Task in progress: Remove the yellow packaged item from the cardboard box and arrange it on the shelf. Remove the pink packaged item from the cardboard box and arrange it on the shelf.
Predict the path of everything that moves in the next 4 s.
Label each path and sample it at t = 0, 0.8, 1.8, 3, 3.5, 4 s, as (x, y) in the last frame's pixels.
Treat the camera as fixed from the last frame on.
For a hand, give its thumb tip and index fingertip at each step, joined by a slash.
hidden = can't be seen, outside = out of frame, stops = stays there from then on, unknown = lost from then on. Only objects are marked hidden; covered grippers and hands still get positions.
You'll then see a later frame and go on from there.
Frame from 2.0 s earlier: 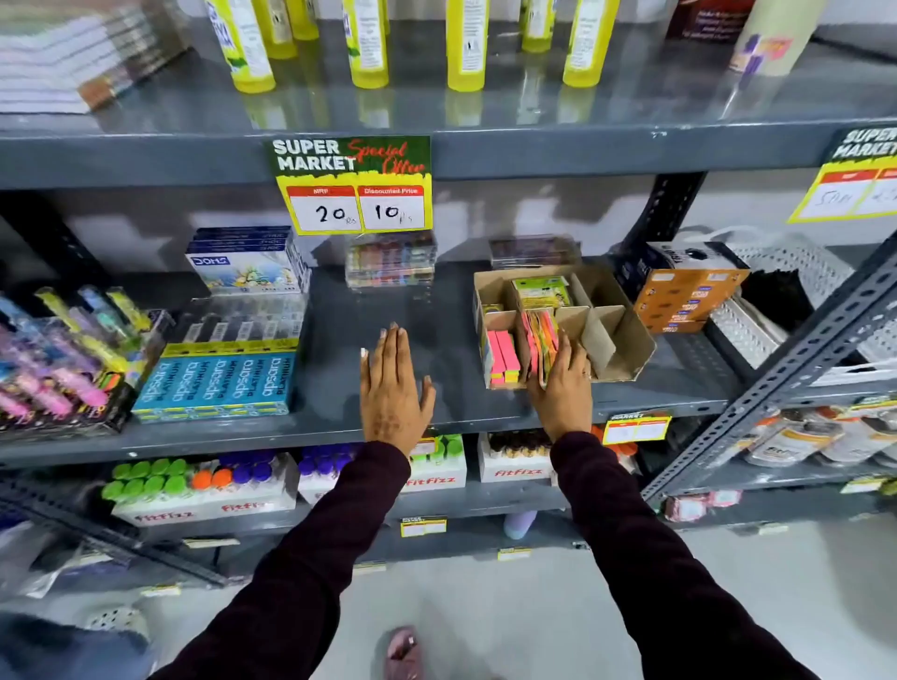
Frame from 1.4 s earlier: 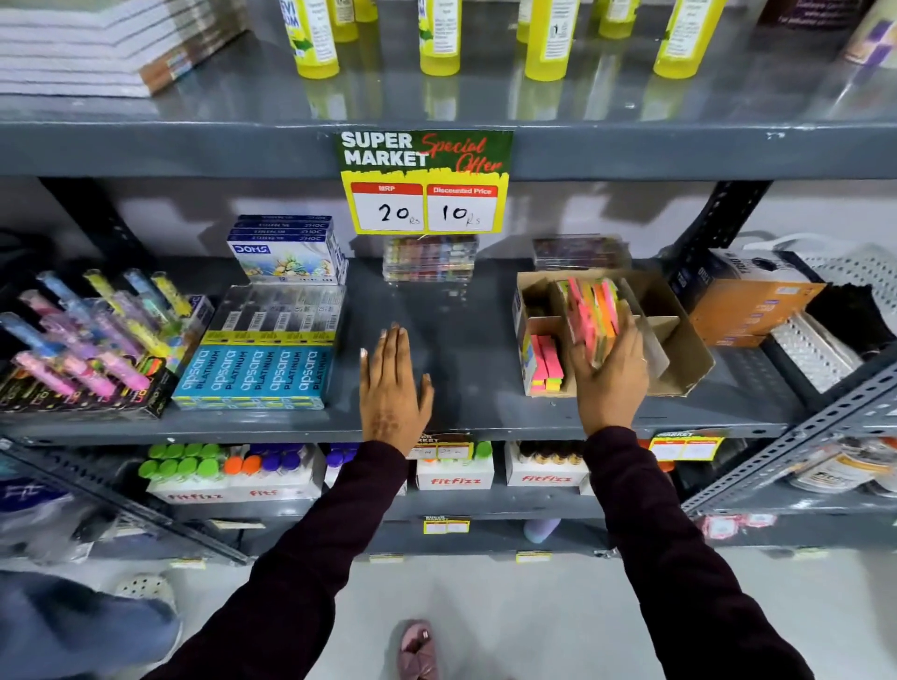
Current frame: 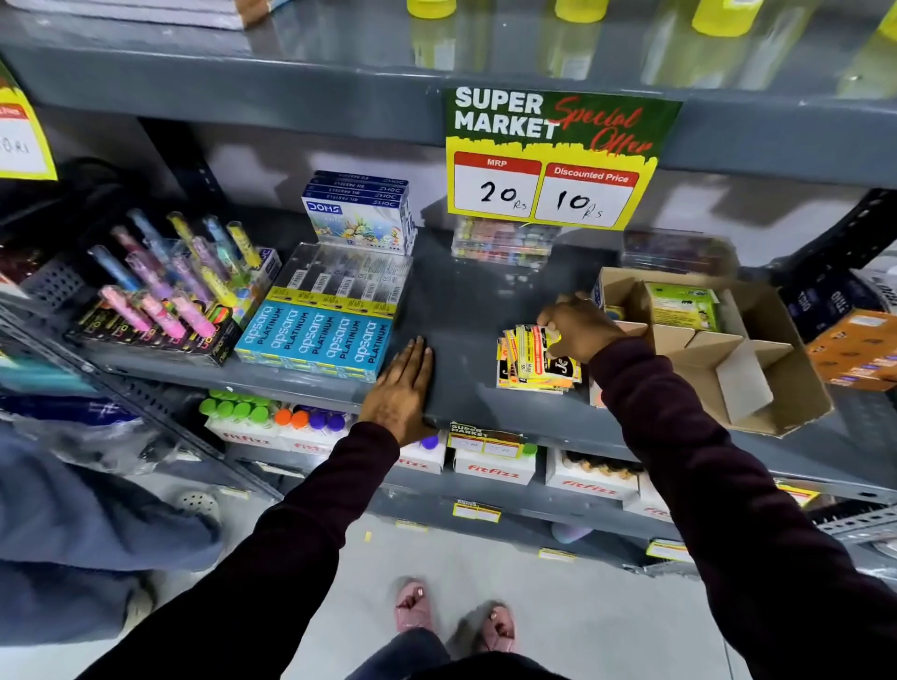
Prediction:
yellow sticky note pack: (535, 353) (534, 355) (454, 277) (448, 295) stops
pink sticky note pack: hidden hidden hidden (532, 315) (520, 294) (530, 291)
right hand: (549, 350)/(542, 316) (541, 344)/(537, 331) (476, 285)/(466, 275) (546, 306)/(544, 290) (531, 309)/(530, 299) (529, 362)/(535, 330)

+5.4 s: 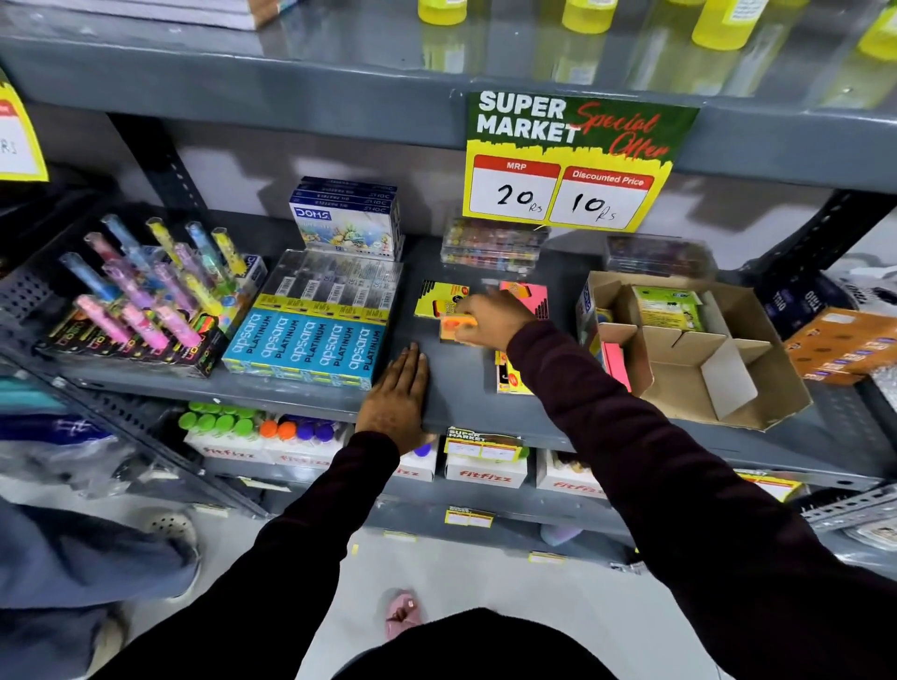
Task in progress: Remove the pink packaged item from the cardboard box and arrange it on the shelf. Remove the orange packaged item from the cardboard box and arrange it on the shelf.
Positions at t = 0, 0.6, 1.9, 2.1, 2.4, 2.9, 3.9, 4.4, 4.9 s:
orange sticky note pack: (458, 327) (463, 364) (463, 364) (463, 364) (463, 364) (463, 364) hidden hidden hidden
yellow sticky note pack: hidden (527, 365) (440, 303) stops
orange sticky note pack: hidden hidden (507, 369) (507, 369) (507, 369) (522, 369) (464, 354) (463, 364) (463, 364)
pink sticky note pack: hidden hidden hidden hidden hidden hidden (528, 367) (520, 369) (526, 321)
right hand: (459, 333)/(464, 319) (534, 379)/(535, 345) (443, 314)/(448, 282) (433, 320)/(444, 285) (454, 314)/(466, 275) (522, 395)/(524, 344) (463, 380)/(456, 373) (528, 387)/(536, 352) (542, 309)/(540, 296)

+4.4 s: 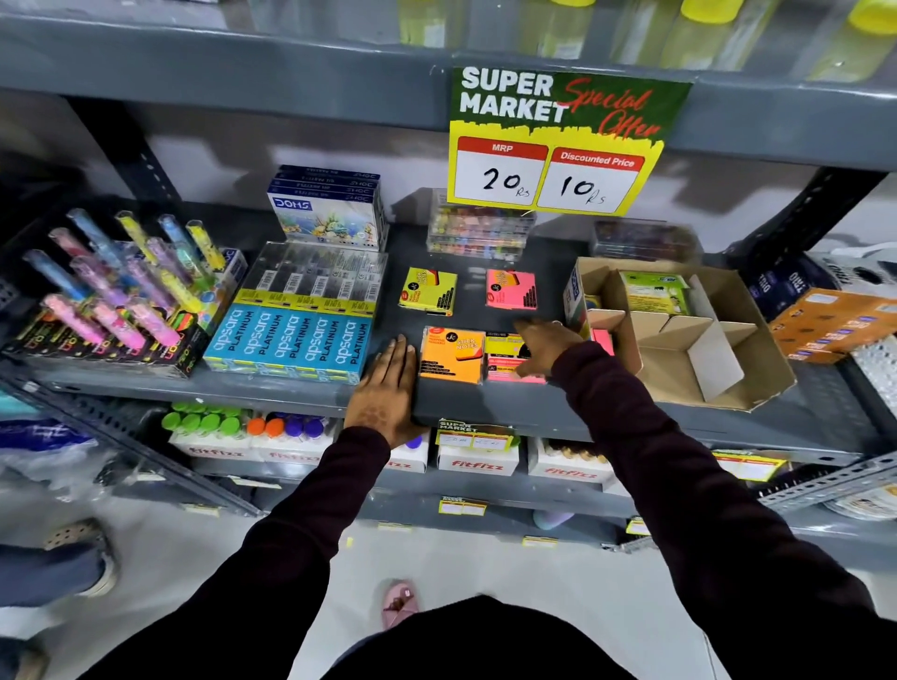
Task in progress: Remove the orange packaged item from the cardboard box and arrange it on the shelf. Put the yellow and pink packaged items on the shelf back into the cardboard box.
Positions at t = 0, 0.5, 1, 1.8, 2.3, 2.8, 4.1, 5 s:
orange sticky note pack: (453, 353) (453, 353) (453, 353) (527, 320) (665, 349) (654, 365) (657, 370) hidden
pink sticky note pack: (510, 358) (515, 310) (507, 287) (511, 288) (511, 288) (511, 288) (505, 291) (654, 362)
right hand: (518, 376)/(525, 340) (530, 297)/(528, 284) (527, 303)/(518, 291) (518, 355)/(554, 331) (643, 365)/(679, 359) (641, 384)/(661, 382) (494, 308)/(536, 294) (639, 388)/(670, 366)

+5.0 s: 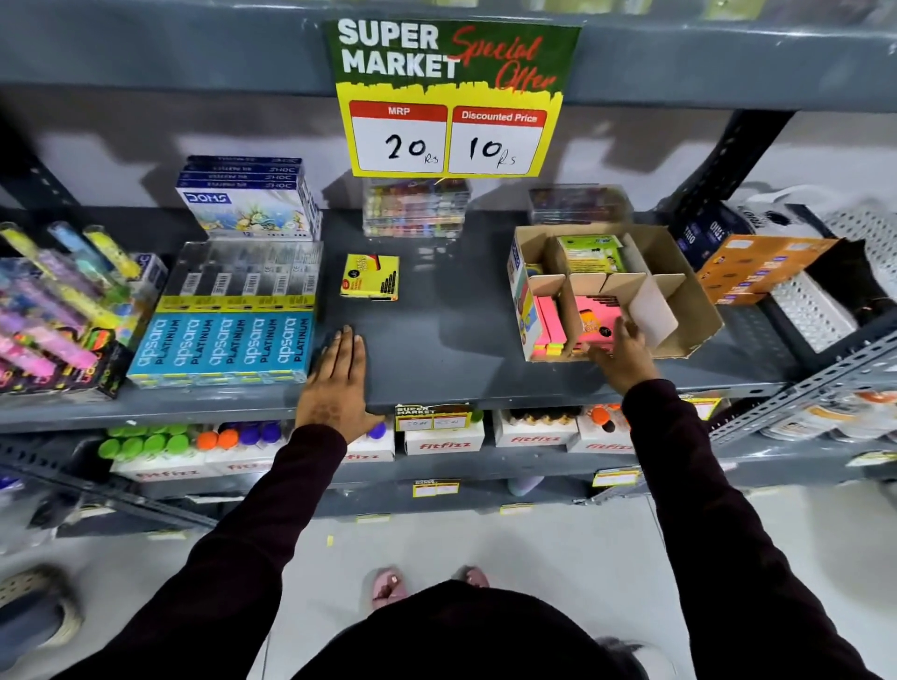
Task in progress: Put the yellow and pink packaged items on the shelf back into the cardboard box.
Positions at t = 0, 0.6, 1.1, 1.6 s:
yellow sticky note pack: (370, 276) (370, 276) (367, 276) (418, 309)
left hand: (391, 420)/(352, 337) (384, 409)/(354, 337) (369, 385)/(350, 330) (388, 416)/(354, 340)
right hand: (586, 349)/(613, 325) (421, 300)/(444, 261) (380, 307)/(390, 257) (417, 342)/(444, 318)

